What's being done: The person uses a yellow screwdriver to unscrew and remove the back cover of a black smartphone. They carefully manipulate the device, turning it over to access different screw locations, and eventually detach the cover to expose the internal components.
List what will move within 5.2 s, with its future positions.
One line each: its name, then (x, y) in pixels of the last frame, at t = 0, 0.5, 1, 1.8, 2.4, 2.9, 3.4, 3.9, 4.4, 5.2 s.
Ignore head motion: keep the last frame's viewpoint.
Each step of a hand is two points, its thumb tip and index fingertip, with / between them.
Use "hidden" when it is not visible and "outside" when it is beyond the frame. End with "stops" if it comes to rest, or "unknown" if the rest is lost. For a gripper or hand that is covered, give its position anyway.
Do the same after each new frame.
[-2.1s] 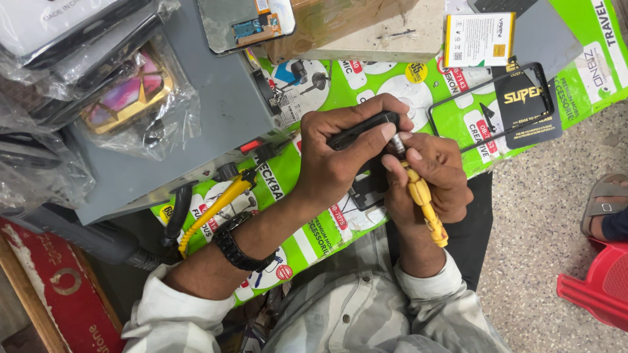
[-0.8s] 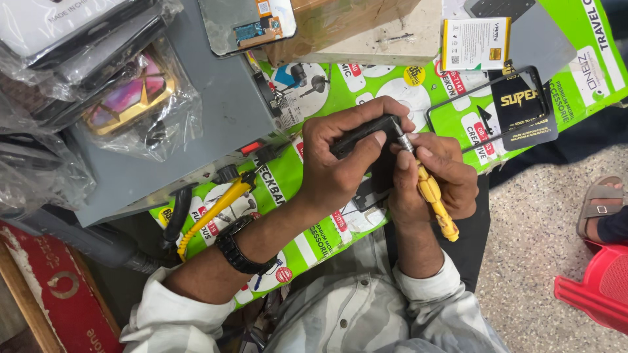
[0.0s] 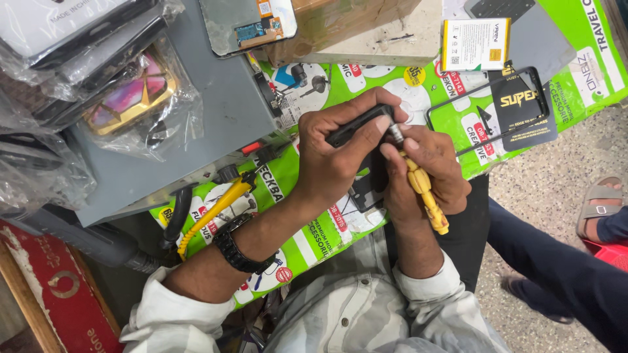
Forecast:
yellow screwdriver: (419, 179) (429, 185) (440, 184) (440, 188) (426, 190) (422, 193) (424, 192) (420, 191) (407, 193) (420, 193)
black smartphone: (366, 157) (376, 158) (401, 153) (380, 159) (372, 159) (371, 160) (373, 159) (370, 163) (363, 167) (367, 168)
left hand: (382, 121)/(397, 109) (390, 126)/(398, 118) (417, 116)/(425, 109) (386, 139)/(412, 122) (382, 136)/(407, 123) (396, 130)/(409, 125) (396, 131)/(409, 129) (356, 118)/(401, 120) (343, 108)/(394, 120) (354, 113)/(409, 113)
right hand: (388, 148)/(411, 146) (405, 150)/(426, 144) (406, 146)/(445, 143) (416, 155)/(435, 155) (400, 157)/(418, 157) (398, 153)/(423, 158) (403, 151)/(420, 153) (397, 150)/(414, 153) (378, 152)/(396, 158) (390, 150)/(416, 159)

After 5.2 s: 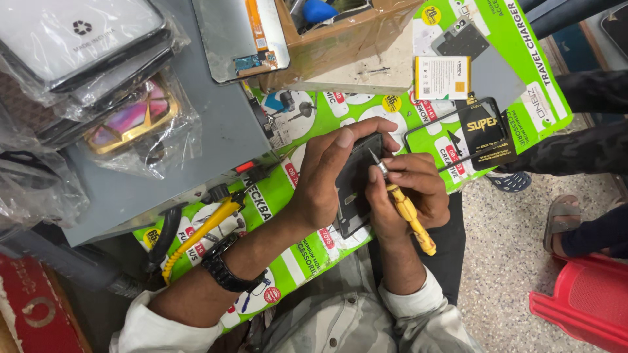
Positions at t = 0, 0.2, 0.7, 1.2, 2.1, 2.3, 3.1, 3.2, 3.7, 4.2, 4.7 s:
yellow screwdriver: (403, 205) (400, 206) (392, 210) (391, 216) (388, 220) (392, 218) (399, 212) (402, 215) (395, 218) (403, 213) (405, 212)
left hand: (341, 134)/(390, 133) (334, 137)/(391, 129) (324, 143)/(392, 124) (314, 148)/(378, 100) (316, 153)/(361, 96) (317, 157)/(360, 97) (338, 164)/(352, 95) (363, 160)/(361, 106) (369, 166)/(386, 144) (375, 162)/(385, 144) (377, 161)/(382, 144)
right hand: (374, 167)/(398, 174) (369, 169)/(392, 176) (362, 169)/(383, 175) (360, 174)/(381, 180) (356, 180)/(377, 186) (362, 173)/(380, 179) (376, 167)/(393, 177) (378, 170)/(394, 179) (372, 174)/(395, 184) (383, 167)/(403, 182) (387, 166)/(404, 178)

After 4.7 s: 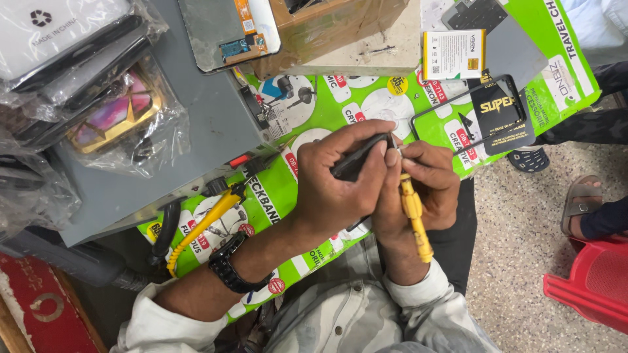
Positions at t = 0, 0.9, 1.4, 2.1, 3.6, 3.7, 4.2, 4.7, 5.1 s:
yellow screwdriver: (411, 203) (458, 216) (434, 257) (416, 254) (410, 239) (408, 234) (405, 234) (420, 246) (419, 244)
left hand: (380, 148)/(387, 129) (344, 130)/(348, 108) (351, 141)/(361, 141) (342, 143)/(352, 149) (339, 136)/(343, 144) (340, 137)/(344, 146) (338, 140)/(344, 145) (338, 144)/(345, 148) (336, 145)/(343, 148)
right hand: (392, 153)/(410, 166) (422, 187)/(440, 187) (403, 228)/(416, 231) (386, 225)/(400, 228) (381, 210)/(393, 210) (381, 208)/(392, 209) (378, 207)/(389, 205) (393, 218)/(409, 220) (391, 217)/(406, 218)

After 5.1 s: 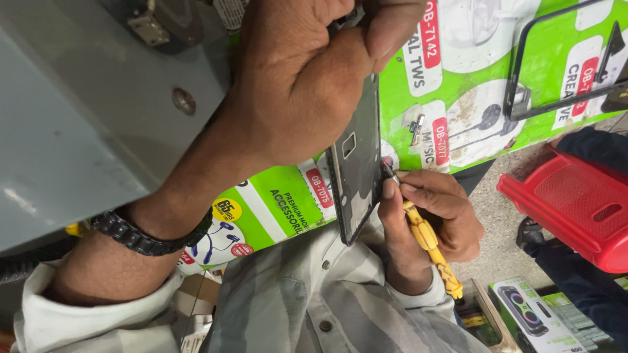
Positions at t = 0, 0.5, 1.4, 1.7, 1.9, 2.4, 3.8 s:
yellow screwdriver: (424, 234) (415, 231) (420, 226) (420, 229) (420, 229) (411, 225) (434, 236)
black smartphone: (356, 140) (354, 136) (345, 138) (345, 136) (345, 136) (344, 137) (345, 146)
left hand: (337, 52)/(354, 70) (330, 49)/(353, 68) (320, 50)/(348, 63) (319, 49)/(348, 62) (319, 49)/(352, 66) (321, 46)/(354, 62) (322, 38)/(357, 56)
right hand: (393, 179)/(416, 189) (386, 172)/(409, 182) (389, 165)/(410, 178) (391, 174)/(413, 184) (391, 177)/(412, 185) (384, 172)/(403, 181) (404, 178)/(425, 192)

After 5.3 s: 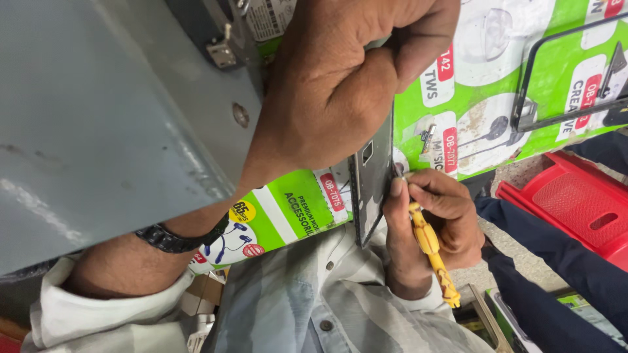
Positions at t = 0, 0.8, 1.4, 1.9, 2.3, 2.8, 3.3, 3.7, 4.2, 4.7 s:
yellow screwdriver: (426, 238) (425, 241) (411, 242) (408, 234) (412, 222) (415, 222) (414, 225) (413, 224) (412, 215) (434, 221)
black smartphone: (374, 149) (379, 155) (368, 177) (369, 168) (372, 161) (374, 155) (373, 151) (375, 152) (377, 158) (378, 157)
left hand: (357, 68)/(383, 79) (377, 64)/(386, 79) (376, 79)/(372, 90) (376, 64)/(369, 83) (376, 58)/(369, 77) (368, 57)/(373, 72) (369, 50)/(374, 64) (374, 52)/(371, 63) (374, 54)/(375, 71) (382, 53)/(375, 67)
right hand: (398, 176)/(420, 186) (397, 181)/(418, 190) (384, 188)/(401, 197) (384, 176)/(406, 190) (388, 169)/(405, 178) (389, 162)/(407, 172) (387, 166)/(407, 179) (389, 161)/(408, 175) (389, 155)/(410, 173) (401, 166)/(422, 180)

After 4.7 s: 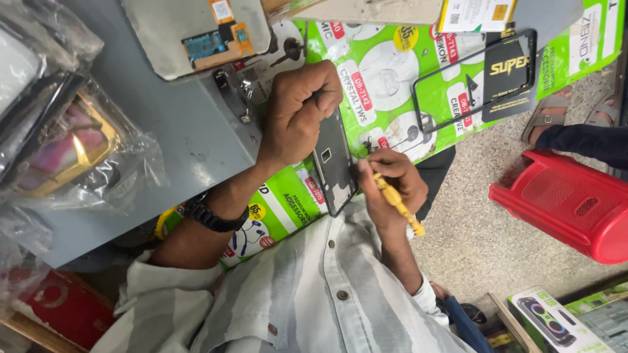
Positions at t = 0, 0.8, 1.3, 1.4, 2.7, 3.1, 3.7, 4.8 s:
yellow screwdriver: (391, 195) (472, 226) (548, 278) (549, 280) (575, 252) (568, 248) (598, 273) (509, 218)
black smartphone: (331, 153) (394, 209) (423, 277) (421, 281) (436, 229) (427, 228) (450, 239) (420, 213)
left hand: (320, 98)/(317, 105) (363, 203)/(345, 230) (353, 282)/(344, 337) (348, 289)/(337, 345) (413, 225)/(409, 209) (411, 232)/(412, 217) (421, 220)/(420, 205) (421, 203)/(413, 180)
right hand: (362, 162)/(377, 168) (424, 224)/(415, 203) (482, 276)/(465, 242) (484, 280)/(466, 244) (537, 237)/(518, 199) (513, 216)/(513, 208) (589, 232)/(545, 212) (451, 184)/(487, 193)

